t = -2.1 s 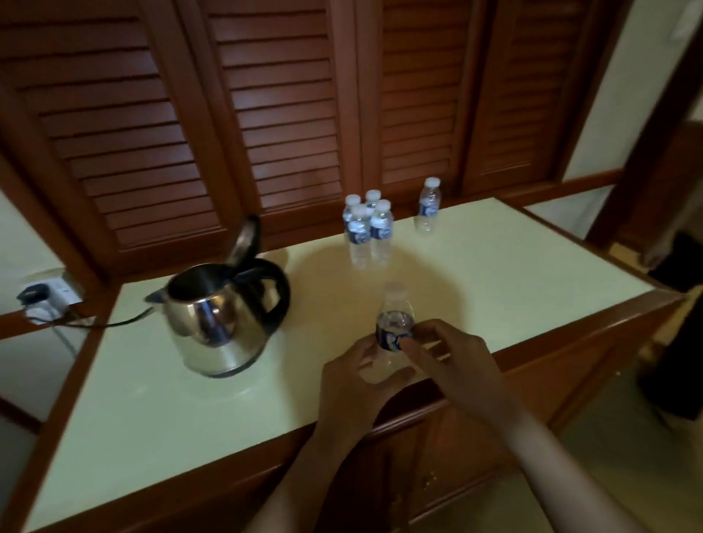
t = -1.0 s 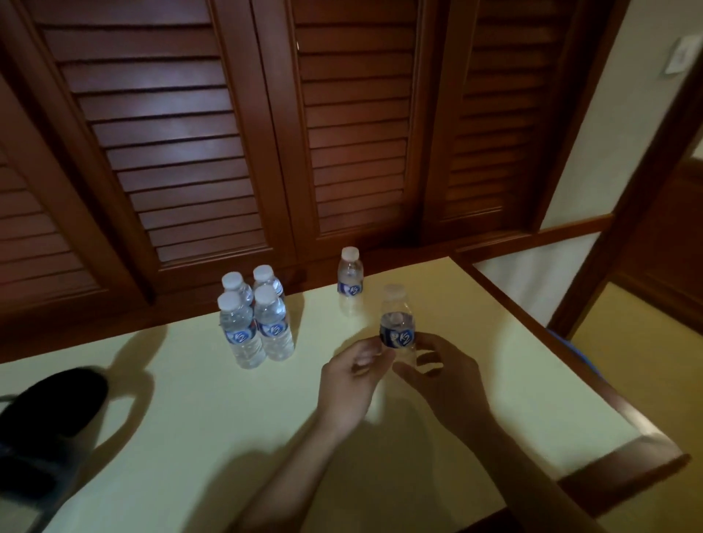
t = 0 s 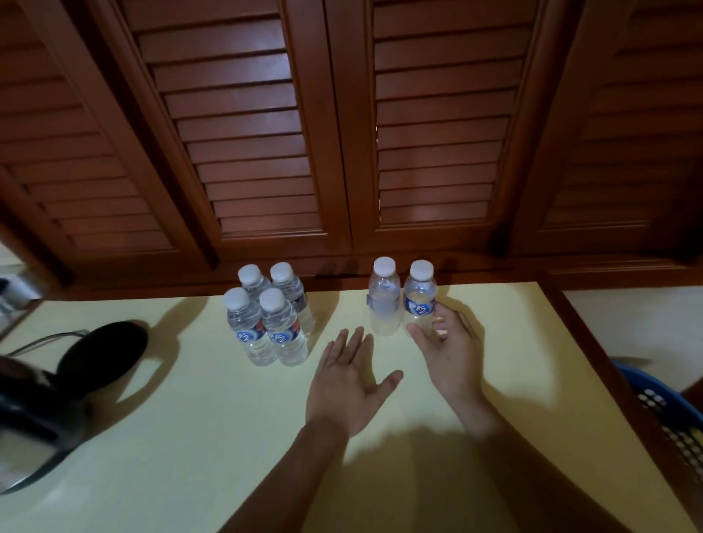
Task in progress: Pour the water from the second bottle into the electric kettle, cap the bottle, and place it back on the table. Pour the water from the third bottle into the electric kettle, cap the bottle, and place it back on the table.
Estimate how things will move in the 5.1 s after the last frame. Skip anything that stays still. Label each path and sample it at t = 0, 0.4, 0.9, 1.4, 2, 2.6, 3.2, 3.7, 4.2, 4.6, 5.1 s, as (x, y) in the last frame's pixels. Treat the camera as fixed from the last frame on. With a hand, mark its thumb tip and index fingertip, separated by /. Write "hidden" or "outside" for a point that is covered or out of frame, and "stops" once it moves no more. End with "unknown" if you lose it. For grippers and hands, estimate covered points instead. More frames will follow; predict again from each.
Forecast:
small clear water bottle with blue label: (283, 329) (283, 329) (283, 329) (281, 331) (291, 343) (285, 411) (130, 515) outside outside outside outside
white plastic bottle cap: (271, 298) (271, 298) (271, 298) (267, 298) (280, 310) (255, 388) outside outside outside outside outside
left hand: (399, 372)/(368, 329) (398, 371)/(368, 329) (320, 384)/(312, 374) (291, 413)/(268, 377) (290, 416)/(270, 384) (288, 466)/(266, 429) outside outside outside outside outside
right hand: (411, 327)/(428, 309) (408, 328)/(429, 307) (370, 352)/(382, 335) (264, 309)/(285, 285) (265, 318)/(284, 308) (239, 396)/(258, 380) outside/(32, 500) outside outside outside outside

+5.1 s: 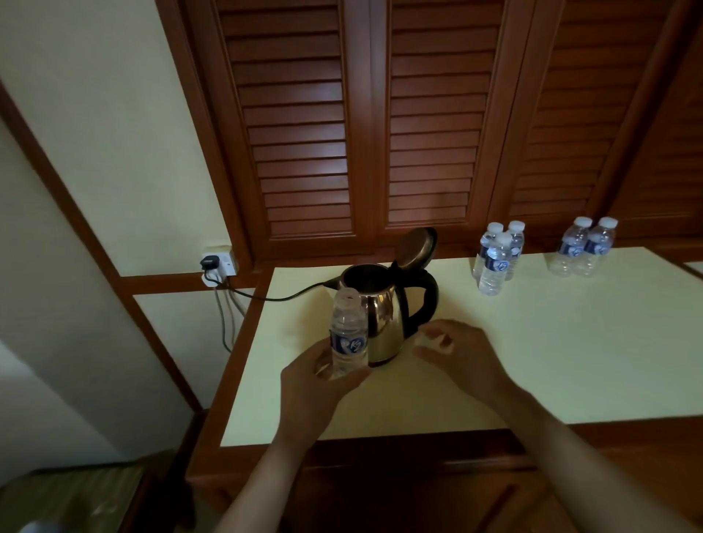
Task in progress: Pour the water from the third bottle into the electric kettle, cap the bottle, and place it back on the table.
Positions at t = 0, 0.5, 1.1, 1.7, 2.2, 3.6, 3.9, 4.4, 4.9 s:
small clear water bottle with blue label: (349, 339) (329, 309) (317, 278) (312, 278) (311, 274) (320, 267) (321, 261) (332, 249) (338, 250)
left hand: (368, 374)/(350, 344) (345, 346)/(330, 320) (311, 310)/(304, 277) (290, 299)/(291, 263) (284, 292)/(289, 257) (286, 284)/(298, 247) (285, 272)/(300, 237) (291, 259)/(316, 225) (299, 256)/(319, 219)
right hand: (415, 350)/(419, 331) (409, 382)/(414, 367) (412, 382)/(418, 372) (422, 374)/(417, 363) stops

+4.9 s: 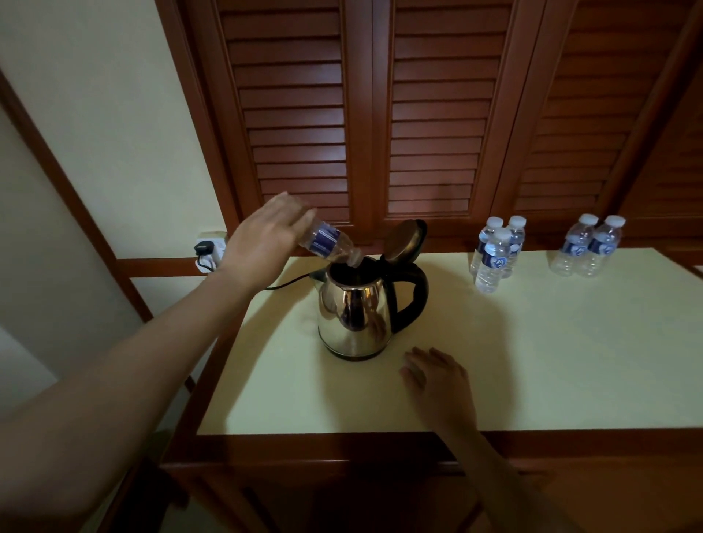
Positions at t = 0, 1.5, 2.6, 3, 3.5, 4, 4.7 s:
small clear water bottle with blue label: (323, 240) (338, 360) (341, 365) (341, 365) (339, 368) (354, 373) (571, 320)
white plastic bottle cap: hidden (355, 317) (335, 336) (334, 334) (329, 337) (444, 312) (583, 282)
left hand: (282, 244)/(304, 207) (354, 387)/(343, 360) (355, 394)/(349, 373) (356, 394)/(349, 377) (356, 399)/(350, 382) (370, 399)/(360, 386) (580, 356)/(555, 348)
right hand: (406, 373)/(408, 359) (358, 320)/(355, 301) (341, 345)/(324, 327) (346, 345)/(328, 339) (324, 354)/(328, 335) (338, 321)/(374, 326) (591, 338)/(602, 331)

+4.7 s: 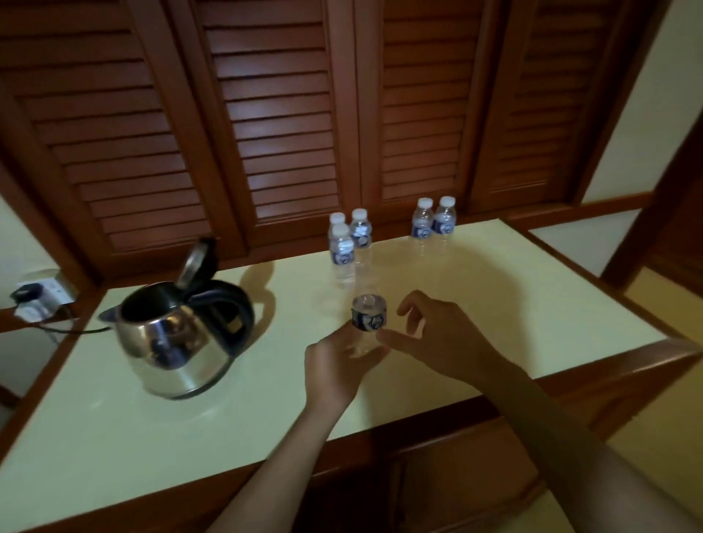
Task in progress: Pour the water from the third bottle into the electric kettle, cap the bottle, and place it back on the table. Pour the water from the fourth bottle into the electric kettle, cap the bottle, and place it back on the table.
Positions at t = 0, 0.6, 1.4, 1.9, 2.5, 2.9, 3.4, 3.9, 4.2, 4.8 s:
small clear water bottle with blue label: (369, 316) (453, 274) (456, 242) (455, 239) stops
small clear water bottle with blue label: (343, 255) (343, 255) (343, 255) (343, 255) (343, 255) (343, 255) (344, 262) (340, 286) (325, 291) (259, 343)
white plastic bottle cap: (367, 278) (457, 242) (460, 215) stops
white plastic bottle cap: (341, 230) (341, 230) (341, 230) (341, 230) (341, 230) (341, 230) (343, 235) (340, 246) (305, 256) (215, 283)
left hand: (390, 348)/(371, 344) (436, 301)/(441, 290) (450, 264)/(441, 253) (444, 270)/(439, 256) (391, 307)/(359, 301) (377, 302)/(340, 292) (378, 303)/(338, 295) (365, 298)/(346, 301) (345, 313)/(327, 304) (277, 375)/(244, 341)
right hand: (380, 332)/(402, 320) (456, 302)/(459, 291) (457, 263)/(460, 256) (455, 259)/(460, 254) (432, 280)/(431, 273) (357, 242)/(354, 223) (343, 238)/(340, 227) (327, 255)/(336, 249) (298, 239)/(335, 248) (212, 295)/(269, 294)

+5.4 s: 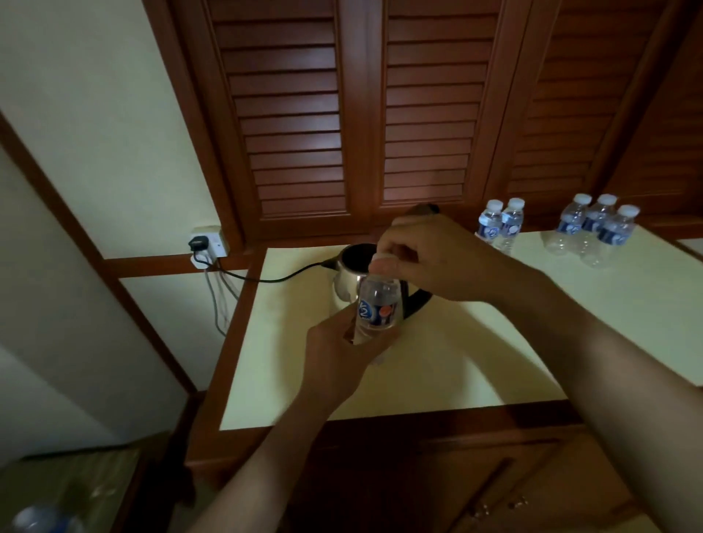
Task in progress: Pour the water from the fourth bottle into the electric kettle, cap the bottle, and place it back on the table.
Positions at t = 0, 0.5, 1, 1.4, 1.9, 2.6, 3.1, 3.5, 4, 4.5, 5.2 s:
small clear water bottle with blue label: (377, 309) (360, 307) (360, 317) (342, 325) (324, 308) (314, 244) (313, 247) (315, 250) (315, 247) (314, 244) (320, 239)
white plastic bottle cap: (384, 260) (388, 274) (392, 286) (394, 295) (415, 354) stops
left hand: (392, 334)/(384, 313) (375, 332)/(357, 309) (376, 340)/(361, 317) (362, 346)/(344, 329) (344, 325)/(328, 310) (310, 266)/(296, 237) (303, 266)/(299, 230) (303, 271)/(299, 233) (301, 265)/(300, 229) (299, 261)/(300, 224) (297, 252)/(304, 229)
right hand: (369, 261)/(386, 266) (341, 269)/(370, 266) (345, 278)/(368, 276) (390, 299)/(391, 293) (406, 361)/(413, 353) (409, 361)/(415, 348) stops

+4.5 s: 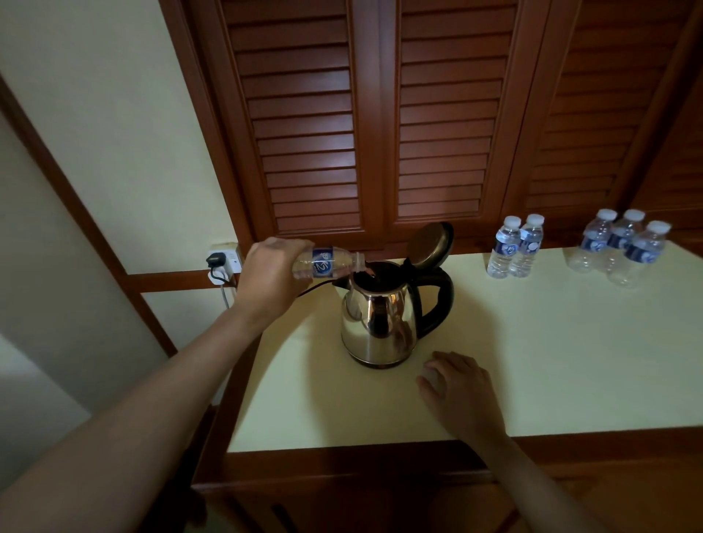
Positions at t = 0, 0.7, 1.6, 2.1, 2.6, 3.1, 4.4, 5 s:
small clear water bottle with blue label: (324, 263) (330, 258) (349, 246) (348, 246) (321, 313) (344, 359) (353, 361) (353, 361)
white plastic bottle cap: (429, 376) (431, 376) (432, 376) (432, 377) (432, 376) (429, 377) (350, 327) (347, 327)
left hand: (308, 281)/(310, 243) (306, 271)/(314, 248) (326, 241)/(339, 221) (325, 245)/(335, 228) (333, 337)/(310, 313) (366, 380)/(342, 353) (367, 389)/(345, 359) (369, 386)/(349, 357)
right hand: (423, 383)/(428, 370) (424, 382)/(429, 371) (423, 382)/(428, 370) (425, 382)/(429, 371) (424, 383)/(427, 372) (421, 385)/(427, 373) (348, 335)/(335, 326) (332, 335)/(343, 320)

